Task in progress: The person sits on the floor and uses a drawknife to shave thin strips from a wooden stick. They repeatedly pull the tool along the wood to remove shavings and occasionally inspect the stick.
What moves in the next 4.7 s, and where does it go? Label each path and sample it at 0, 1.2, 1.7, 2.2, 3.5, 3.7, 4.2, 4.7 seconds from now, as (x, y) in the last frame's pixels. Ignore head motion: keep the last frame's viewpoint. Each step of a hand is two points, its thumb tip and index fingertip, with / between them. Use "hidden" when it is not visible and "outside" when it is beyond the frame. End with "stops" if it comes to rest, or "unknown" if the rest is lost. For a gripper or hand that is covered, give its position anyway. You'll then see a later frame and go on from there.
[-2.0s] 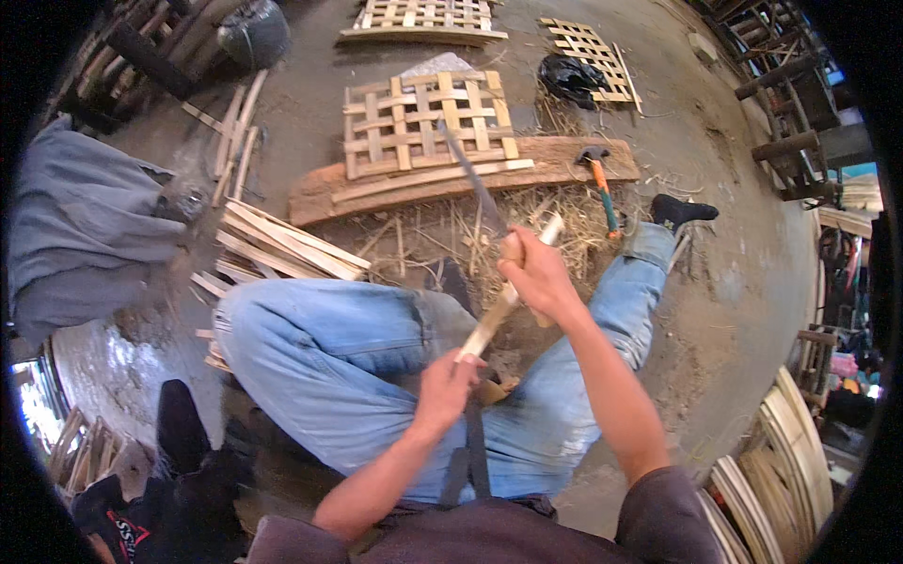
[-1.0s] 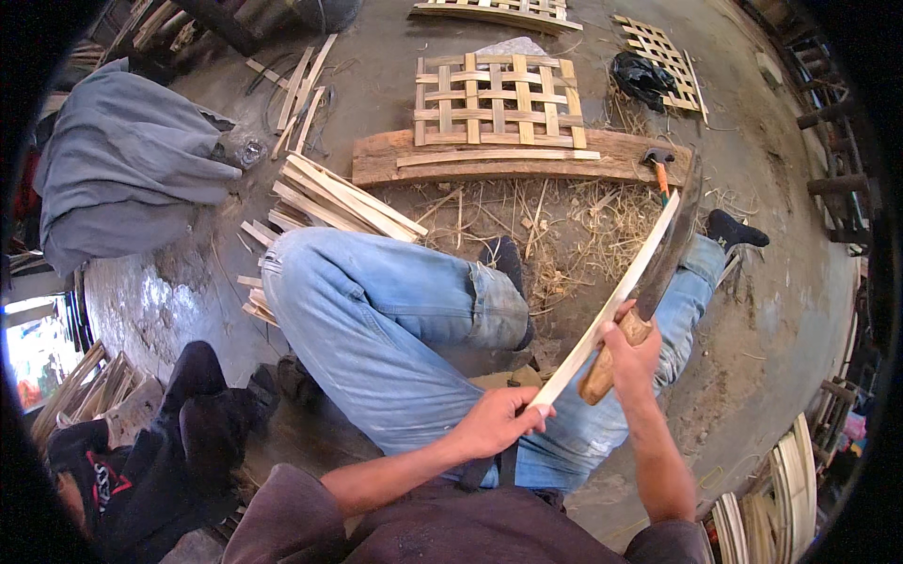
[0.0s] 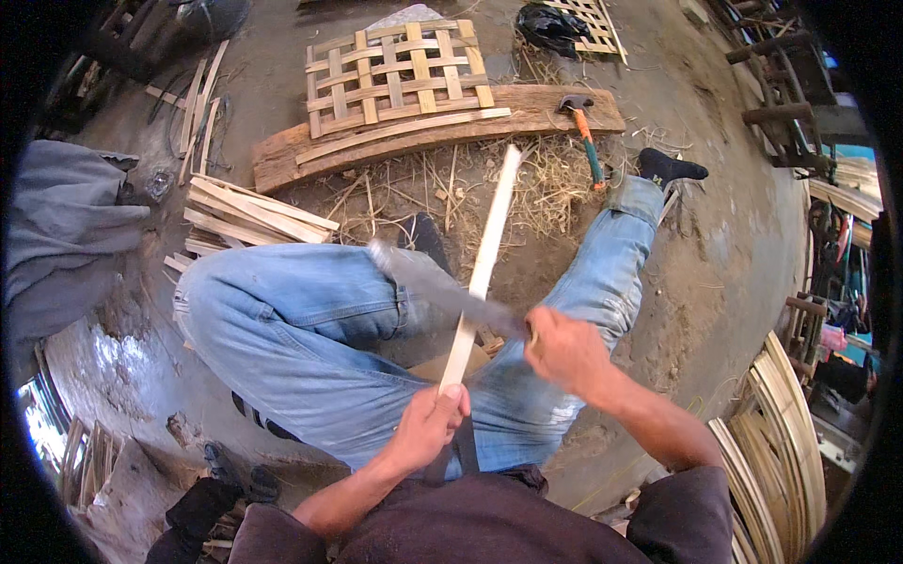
large knife with wooden handle: (480, 310) (520, 286) (501, 310) (455, 346) (480, 333) (465, 351) (517, 276) (529, 279)
pale flat bamboo strip: (480, 275) (479, 310) (472, 313) (465, 314) (464, 330) (469, 333) (476, 354) (462, 352)
left hand: (455, 386)/(462, 415) (423, 400)/(442, 411) (454, 397)/(473, 388) (452, 392)/(466, 388) (448, 402)/(456, 416) (447, 408)/(454, 420) (449, 432)/(455, 446) (460, 402)/(480, 397)
right hand: (536, 332)/(540, 317) (541, 342)/(550, 328) (485, 358)/(497, 341) (514, 369)/(518, 355) (537, 365)/(540, 356) (536, 358)/(541, 348) (554, 314)/(565, 297) (504, 328)/(519, 306)

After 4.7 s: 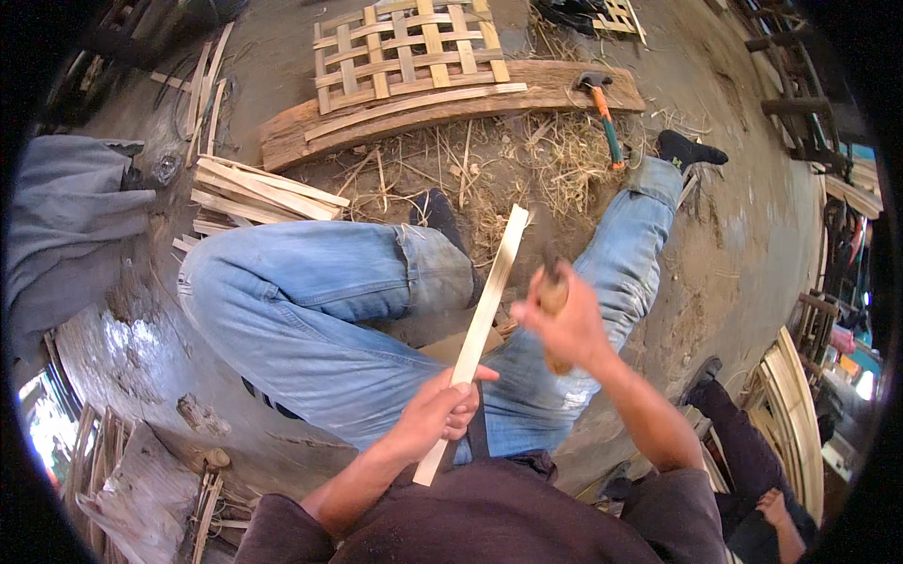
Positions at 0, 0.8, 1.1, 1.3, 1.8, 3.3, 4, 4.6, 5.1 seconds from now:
large knife with wooden handle: (547, 261) (512, 286) (507, 285) (590, 217) (528, 313) (529, 274) (569, 203) (642, 130) (550, 222)
pale flat bamboo strip: (477, 336) (488, 346) (494, 349) (488, 346) (493, 349) (471, 371) (494, 341) (528, 267) (481, 222)
left hand: (473, 388)/(493, 382) (478, 396)/(494, 390) (482, 404)/(497, 400) (474, 395)/(489, 399) (463, 400)/(464, 427) (468, 380)/(479, 396) (480, 358)/(491, 340) (442, 364)/(439, 344) (406, 316)/(431, 334)
right hand: (521, 312)/(537, 289) (557, 335)/(563, 319) (568, 312)/(574, 296) (597, 278)/(601, 268) (566, 334)/(573, 319) (569, 327)/(574, 317) (539, 251)/(548, 242) (592, 166)/(599, 170) (560, 291)/(569, 278)

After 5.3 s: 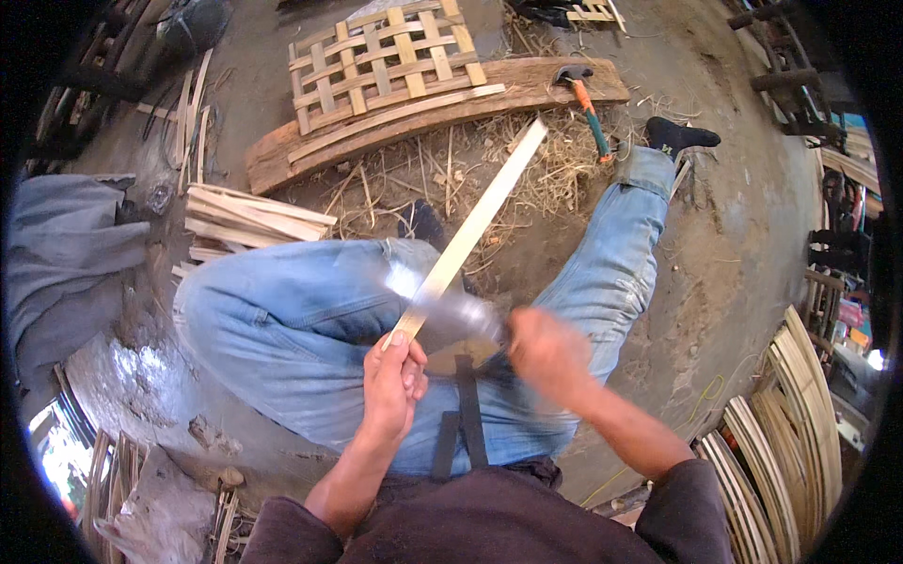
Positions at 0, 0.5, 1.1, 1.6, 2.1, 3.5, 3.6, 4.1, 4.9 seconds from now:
large knife with wooden handle: (473, 317) (574, 210) (521, 234) (560, 204) (484, 289) (553, 206) (507, 300) (524, 222) (550, 217)
pale flat bamboo strip: (463, 243) (504, 268) (482, 275) (482, 310) (470, 314) (450, 310) (437, 306) (423, 298) (461, 360)
left hand: (398, 332)/(415, 358) (433, 353)/(440, 351) (396, 373)/(419, 384) (431, 403)/(457, 397) (431, 395)/(448, 402) (420, 400)/(430, 384) (413, 396)/(431, 388) (398, 386)/(418, 369) (435, 417)/(457, 416)
right hand: (516, 343)/(521, 325) (519, 253)/(528, 239) (545, 305)/(557, 286) (494, 267)/(506, 250) (544, 301)/(563, 286) (575, 272)/(579, 270) (544, 323)/(549, 319) (554, 294)/(561, 284) (501, 286)/(509, 267)

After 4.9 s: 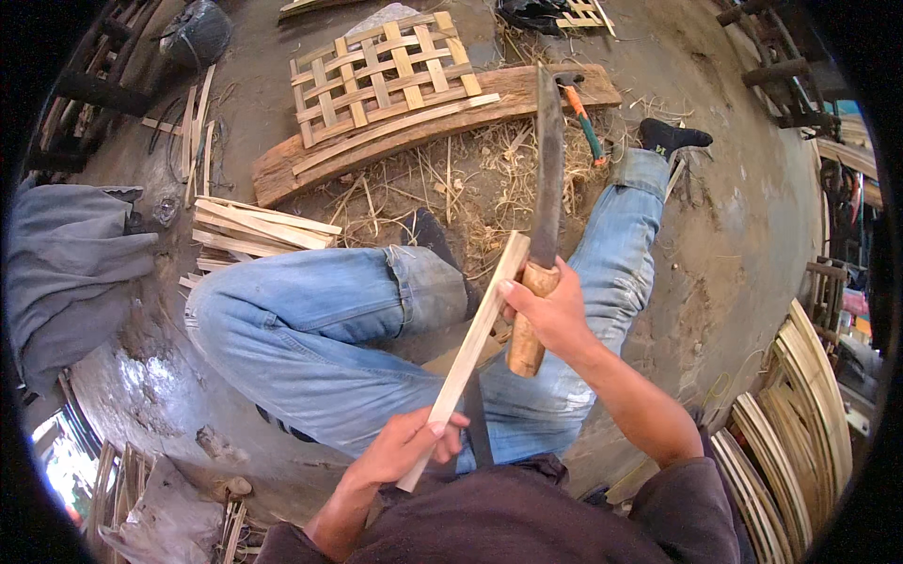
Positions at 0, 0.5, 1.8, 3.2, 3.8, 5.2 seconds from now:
large knife with wooden handle: (546, 219) (426, 325) (448, 402) (500, 229) (469, 339) (452, 337)
pale flat bamboo strip: (466, 360) (435, 353) (432, 357) (445, 382) (442, 370) (441, 337)
left hand: (442, 416)/(463, 416) (422, 389)/(446, 394) (428, 400)/(438, 376) (438, 407)/(462, 405) (441, 380)/(457, 388) (427, 396)/(452, 397)
right hand: (502, 286)/(509, 268) (480, 370)/(490, 352) (529, 371)/(530, 360) (470, 307)/(482, 282) (534, 344)/(538, 337) (512, 344)/(521, 326)

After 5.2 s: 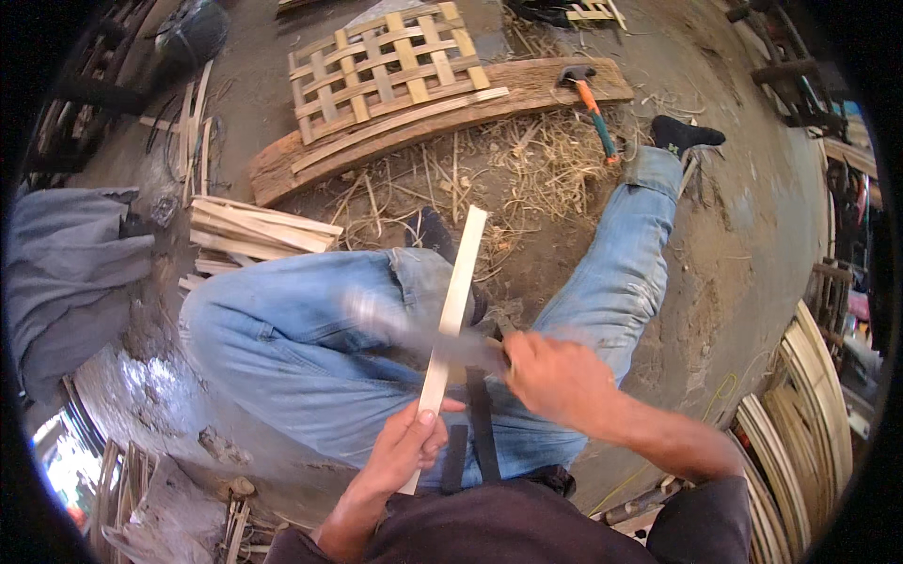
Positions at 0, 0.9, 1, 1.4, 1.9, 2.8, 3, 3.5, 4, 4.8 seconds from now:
large knife with wooden handle: (454, 347) (422, 340) (443, 347) (458, 331) (443, 355) (443, 370) (493, 295) (502, 270) (471, 284) (438, 383)
pale flat bamboo strip: (443, 347) (439, 340) (441, 341) (424, 351) (414, 359) (420, 387) (419, 392) (418, 395) (414, 380) (414, 376)
left hand: (429, 409)/(455, 408) (422, 413)/(434, 397) (422, 406)/(424, 381) (419, 412)/(438, 400) (407, 401)/(435, 392) (419, 402)/(442, 409) (417, 409)/(440, 415) (419, 413)/(439, 419) (420, 411)/(433, 390) (409, 389)/(437, 383)
right hand: (517, 353)/(526, 335) (502, 391)/(507, 359) (515, 377)/(517, 349) (536, 338)/(541, 321) (514, 348)/(522, 321) (516, 372)/(522, 360) (545, 354)/(552, 336) (539, 348)/(542, 331) (533, 350)/(537, 336) (531, 348)/(528, 338)

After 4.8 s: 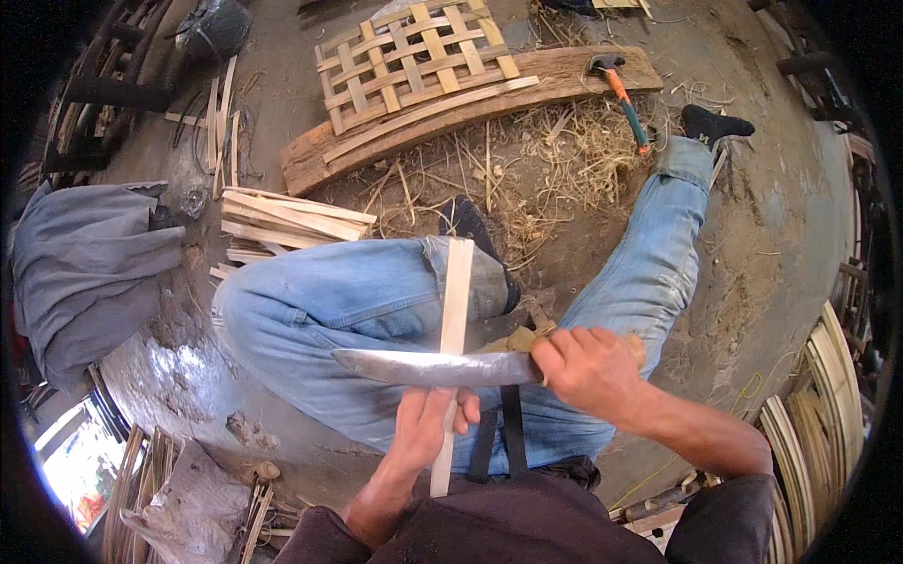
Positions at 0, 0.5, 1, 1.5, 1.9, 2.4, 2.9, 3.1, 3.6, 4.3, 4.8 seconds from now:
large knife with wooden handle: (473, 369) (587, 227) (761, 234) (665, 166) (496, 102) (441, 157) (323, 143) (306, 158) (294, 145) (591, 166) (630, 189)
pale flat bamboo strip: (450, 361) (472, 316) (736, 223) (727, 213) (718, 204) stops
left hand: (444, 374)/(471, 369) (460, 311)/(488, 301) (519, 267)/(533, 259) (834, 313)/(839, 267) (691, 546)/(735, 480) outside/(667, 542) outside outside outside (382, 364)/(379, 347) (310, 227)/(306, 231)
right hand: (566, 337)/(564, 327) (547, 297)/(568, 285) (727, 248)/(737, 250) (691, 191)/(694, 183) (499, 169)/(520, 147) (443, 228)/(459, 205) (366, 215)/(366, 181) (345, 230)/(349, 197) (325, 227)/(334, 192) (588, 162)/(593, 173) (619, 218)/(623, 223)

